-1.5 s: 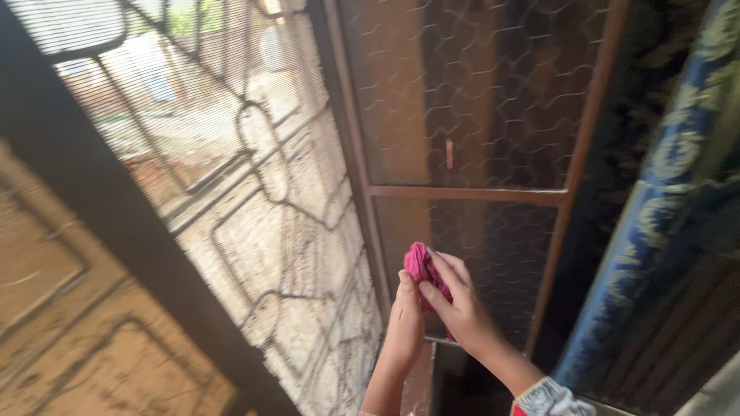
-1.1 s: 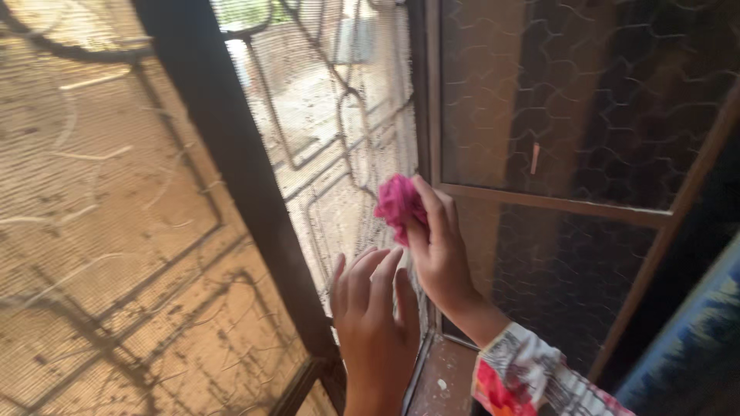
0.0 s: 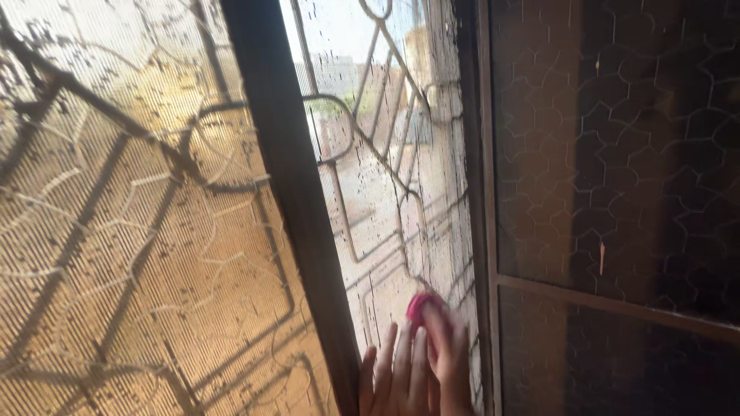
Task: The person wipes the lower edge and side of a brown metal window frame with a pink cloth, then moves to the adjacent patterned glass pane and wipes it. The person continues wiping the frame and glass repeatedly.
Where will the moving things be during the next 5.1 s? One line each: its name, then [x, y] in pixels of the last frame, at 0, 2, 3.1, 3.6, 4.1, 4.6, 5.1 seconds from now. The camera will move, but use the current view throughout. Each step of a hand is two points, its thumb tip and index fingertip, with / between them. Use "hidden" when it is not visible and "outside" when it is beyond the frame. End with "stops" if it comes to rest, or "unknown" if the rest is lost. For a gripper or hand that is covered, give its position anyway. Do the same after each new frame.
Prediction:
pink cloth: [421, 310] [417, 289] [415, 290] [393, 297] [375, 313] [359, 329] [373, 336]
right hand: [430, 321]/[427, 309] [415, 309]/[416, 284] [412, 306]/[415, 283] [396, 312]/[397, 288] [382, 326]/[380, 301] [370, 337]/[366, 312] [381, 338]/[379, 316]

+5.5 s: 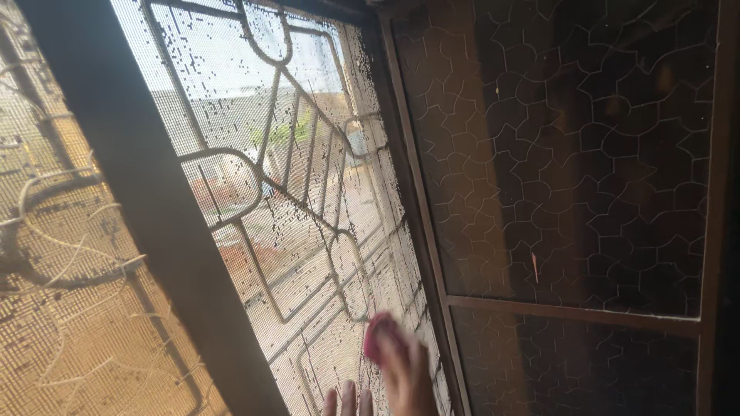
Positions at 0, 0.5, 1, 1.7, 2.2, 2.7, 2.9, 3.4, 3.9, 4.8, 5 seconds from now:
pink cloth: [379, 337] [377, 282] [321, 289] [370, 302] [401, 336] [497, 318] [520, 331] [579, 243] [615, 274] [642, 290] [658, 288]
right hand: [371, 356]/[376, 327] [372, 297]/[374, 268] [329, 312]/[320, 292] [369, 330]/[367, 301] [409, 355]/[403, 330] [519, 312]/[502, 289] [537, 317]/[513, 295] [582, 269]/[584, 245] [612, 297]/[601, 278] [641, 319]/[626, 296] [665, 313]/[651, 294]

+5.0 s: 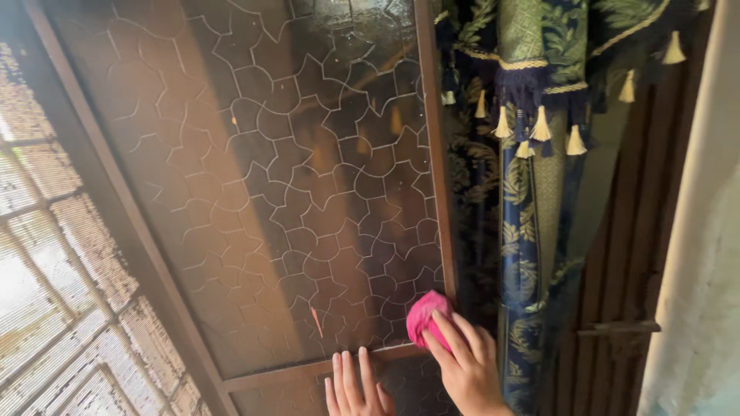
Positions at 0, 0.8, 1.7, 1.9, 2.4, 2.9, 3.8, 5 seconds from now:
pink cloth: [430, 320] [377, 322] [377, 323] [369, 329] [316, 341] [372, 356] outside outside
left hand: [375, 380]/[359, 350] [370, 387]/[352, 357] [383, 375]/[368, 340] [409, 367]/[379, 326] [336, 349]/[323, 338] [370, 346]/[365, 339] [346, 381]/[378, 378] [363, 381]/[398, 382]
right hand: [438, 344]/[426, 328] [374, 356]/[366, 335] [377, 359]/[390, 330] [385, 364]/[399, 317] [407, 325]/[412, 295] [415, 332]/[411, 316] [465, 338]/[457, 342] outside/[412, 383]

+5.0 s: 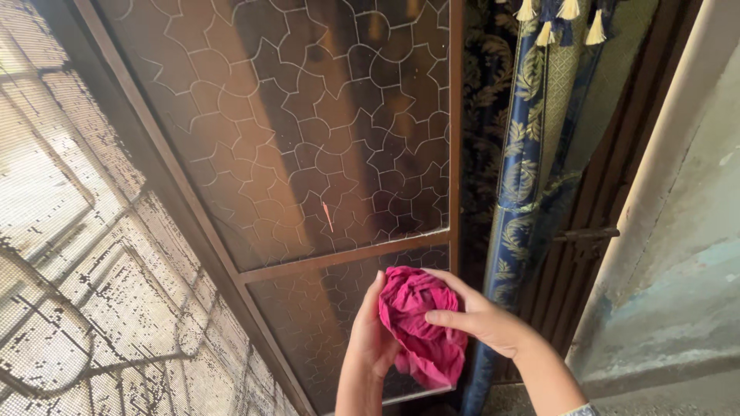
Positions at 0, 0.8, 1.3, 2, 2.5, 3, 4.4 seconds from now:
pink cloth: [422, 324] [293, 252] [370, 228] [342, 238] [363, 235] [404, 237] [322, 248]
left hand: [377, 275]/[408, 274] [325, 268]/[277, 248] [401, 246]/[385, 226] [376, 260]/[359, 235] [394, 257]/[382, 233] [426, 267]/[423, 253] [359, 253]/[342, 233]
right hand: [432, 316]/[421, 274] [444, 211]/[464, 173] [443, 211]/[457, 180] [447, 215]/[458, 185] [453, 224]/[458, 184] [450, 231]/[460, 187] [442, 231]/[453, 192]

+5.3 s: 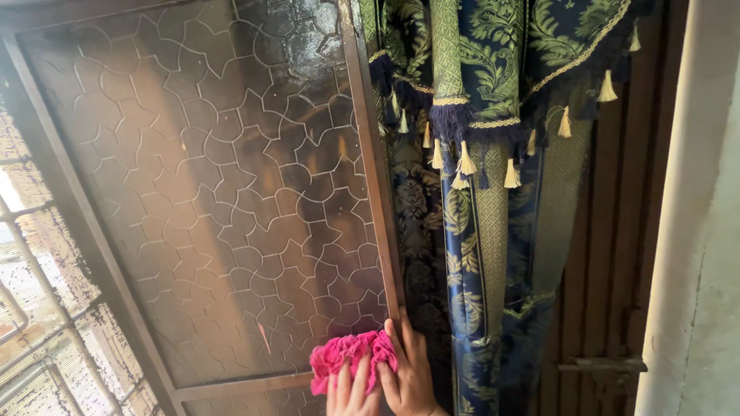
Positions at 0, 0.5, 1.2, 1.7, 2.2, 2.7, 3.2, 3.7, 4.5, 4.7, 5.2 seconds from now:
pink cloth: [353, 361] [325, 343] [316, 360] [256, 360] [205, 368] [216, 370] [286, 360] [270, 334] [271, 341] [184, 332] [237, 344]
left hand: [377, 378]/[373, 361] [350, 371]/[338, 342] [328, 384]/[322, 357] [287, 376]/[272, 353] [248, 377]/[223, 359] [244, 379]/[224, 355] [311, 382]/[298, 358] [284, 358]/[275, 332] [287, 357]/[279, 337] [214, 333]/[187, 320] [262, 358]/[241, 337]
right hand: [381, 361]/[393, 321] [379, 366]/[389, 325] [357, 398]/[359, 361] [353, 388]/[355, 358] stops

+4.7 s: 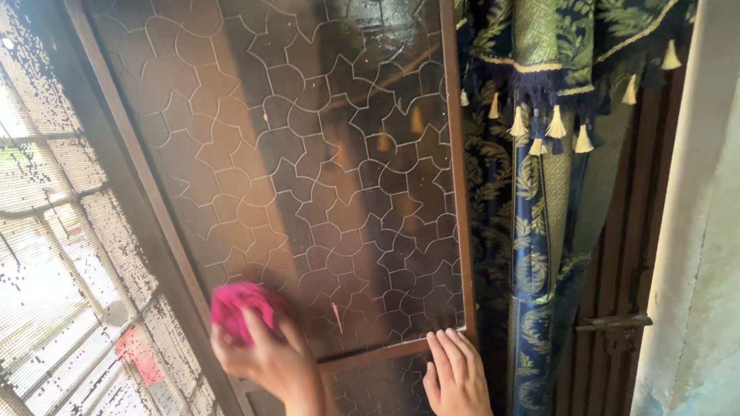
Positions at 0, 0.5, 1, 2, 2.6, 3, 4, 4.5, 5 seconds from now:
pink cloth: [247, 314] [301, 326] [367, 280] [301, 260] [295, 274] [405, 268] [325, 247] [386, 272] [437, 257]
left hand: [279, 315]/[251, 301] [327, 340]/[306, 318] [383, 308]/[373, 277] [337, 269]/[310, 251] [326, 282]/[294, 265] [420, 297]/[414, 263] [360, 263]/[334, 240] [406, 299]/[398, 269] [449, 285]/[448, 247]

